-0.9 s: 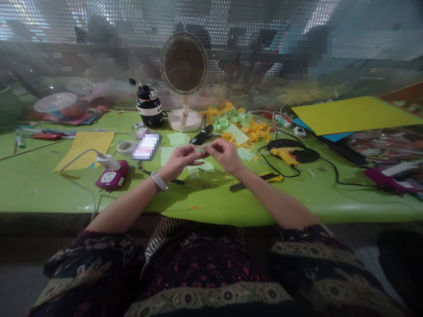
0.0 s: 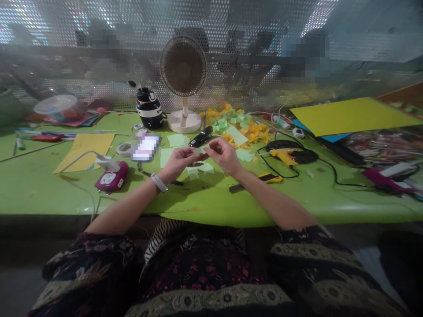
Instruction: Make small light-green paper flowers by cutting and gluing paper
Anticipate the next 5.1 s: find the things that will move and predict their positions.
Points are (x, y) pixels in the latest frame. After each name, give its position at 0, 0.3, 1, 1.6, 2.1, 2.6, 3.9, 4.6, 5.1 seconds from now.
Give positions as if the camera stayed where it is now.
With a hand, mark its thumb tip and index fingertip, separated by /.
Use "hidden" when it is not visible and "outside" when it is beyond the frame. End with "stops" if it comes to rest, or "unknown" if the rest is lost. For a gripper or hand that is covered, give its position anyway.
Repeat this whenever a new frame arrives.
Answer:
light-green folded paper piece: (200, 151) (200, 154) (200, 154) (201, 153) (200, 154) (200, 155) (201, 156) (199, 156) (198, 161)
left hand: (201, 155)/(201, 153) (202, 156)/(201, 154) (202, 158)/(201, 151) (200, 155)/(199, 149) (199, 156)/(198, 148) (199, 156)/(197, 150) (195, 148)/(194, 146) (198, 155)/(197, 153) (199, 155)/(193, 160)
right hand: (203, 148)/(209, 149) (201, 151)/(210, 155) (199, 155)/(210, 158) (200, 159)/(207, 162) (203, 160)/(207, 163) (202, 160)/(206, 163) (196, 163)/(200, 168) (198, 162)/(202, 168) (196, 170)/(200, 172)

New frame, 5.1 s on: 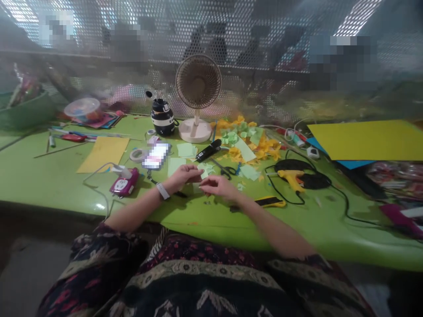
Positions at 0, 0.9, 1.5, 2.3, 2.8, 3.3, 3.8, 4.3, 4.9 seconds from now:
light-green folded paper piece: (202, 177) (205, 179) (206, 181) (207, 181) (207, 183) (207, 185) (207, 185) (207, 182) (199, 174)
left hand: (204, 172)/(198, 174) (205, 182)/(204, 183) (207, 185)/(208, 184) (208, 185)/(208, 186) (208, 185)/(208, 186) (208, 189)/(209, 191) (209, 189)/(207, 193) (209, 184)/(205, 188) (200, 171)/(198, 173)
right hand: (200, 188)/(203, 188) (206, 184)/(206, 186) (206, 182)/(209, 183) (206, 183)/(209, 184) (207, 181)/(212, 181) (206, 183)/(212, 189) (206, 181)/(213, 188) (206, 179)/(213, 188) (228, 176)/(229, 173)

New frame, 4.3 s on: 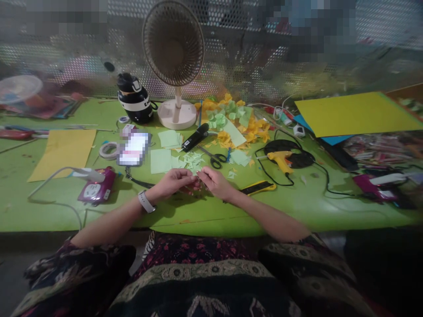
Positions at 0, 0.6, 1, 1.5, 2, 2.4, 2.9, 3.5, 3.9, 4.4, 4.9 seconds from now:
light-green folded paper piece: (196, 175) (187, 167) (187, 165) stops
black-handled scissors: (213, 158) (212, 156) (214, 160) (215, 158) (202, 166) (200, 168) stops
left hand: (198, 178)/(195, 182) (188, 164)/(185, 166) (187, 163)/(184, 166) (186, 161)/(183, 163) (183, 158)/(180, 162) (185, 160)/(181, 164) stops
right hand: (195, 173)/(203, 181) (218, 164)/(219, 161) (220, 169)/(224, 167) (221, 169)/(222, 166) (199, 176)/(208, 175) (196, 179)/(205, 176) stops

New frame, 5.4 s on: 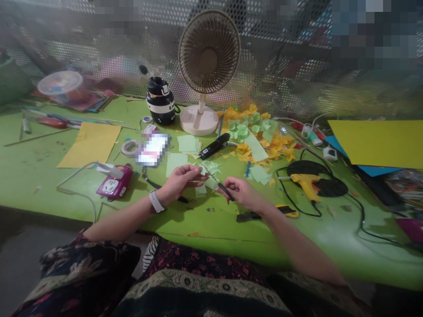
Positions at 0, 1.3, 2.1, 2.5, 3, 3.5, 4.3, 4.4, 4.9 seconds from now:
light-green folded paper piece: (203, 171) (200, 169) (196, 170) (198, 168) (213, 176) (220, 179) (224, 178) (225, 178) (218, 182)
black-handled scissors: (219, 183) (230, 173) (229, 173) (228, 173) hidden hidden hidden hidden hidden
left hand: (201, 169)/(199, 173) (200, 166)/(197, 170) (197, 164)/(199, 165) (198, 165)/(202, 161) (218, 179)/(221, 172) (224, 185)/(223, 184) (210, 181)/(207, 178) (211, 180)/(208, 176) (214, 179)/(210, 174)
right hand: (213, 194)/(224, 192) (225, 181)/(233, 184) (229, 179)/(236, 180) (231, 179)/(235, 177) (219, 180)/(217, 179) (221, 177)/(222, 175) (225, 173)/(226, 173) (225, 173)/(226, 173) (219, 180)/(220, 180)

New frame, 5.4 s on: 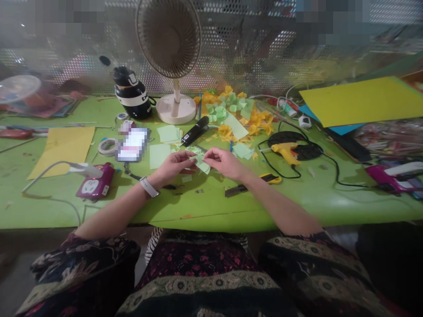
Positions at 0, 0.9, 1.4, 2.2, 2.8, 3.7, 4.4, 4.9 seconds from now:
light-green folded paper piece: (202, 165) (200, 159) (196, 156) (198, 164) (200, 162) stops
left hand: (198, 161)/(196, 158) (195, 159)/(191, 153) (194, 158)/(187, 154) (202, 170)/(202, 167) (203, 169)/(201, 165) (200, 162)/(197, 164) (198, 161)/(196, 164) (198, 164)/(194, 162)
right hand: (202, 161)/(204, 162) (213, 156)/(212, 155) (206, 172)/(203, 173) (201, 164)/(201, 165) (201, 161)/(201, 156) (199, 161)/(207, 161) stops

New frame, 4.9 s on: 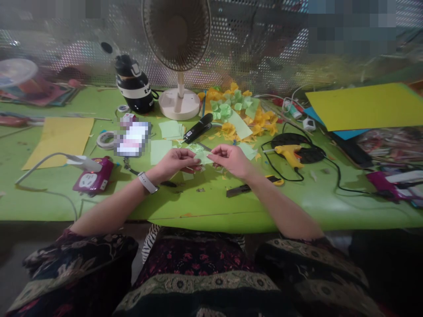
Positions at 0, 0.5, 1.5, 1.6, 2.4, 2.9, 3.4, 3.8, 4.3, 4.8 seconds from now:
light-green folded paper piece: (204, 158) (205, 157) (205, 160) (205, 160) (204, 156) (200, 151) (192, 138) (198, 151) (204, 158) (214, 153)
left hand: (201, 162)/(196, 160) (199, 160)/(194, 159) (203, 164)/(196, 163) (202, 164)/(195, 163) (200, 160)/(193, 159) (195, 153)/(189, 152) (187, 143)/(183, 143) (195, 153)/(190, 153) (201, 161)/(195, 159) (187, 177)/(189, 168)
right hand: (204, 157)/(210, 158) (206, 156)/(211, 154) (264, 156)/(266, 155) (280, 155)/(281, 154) (296, 150)/(295, 150) (233, 141)/(232, 138) (190, 125)/(197, 121) (199, 150)/(206, 151) (204, 161)/(210, 161) (216, 156)/(222, 157)

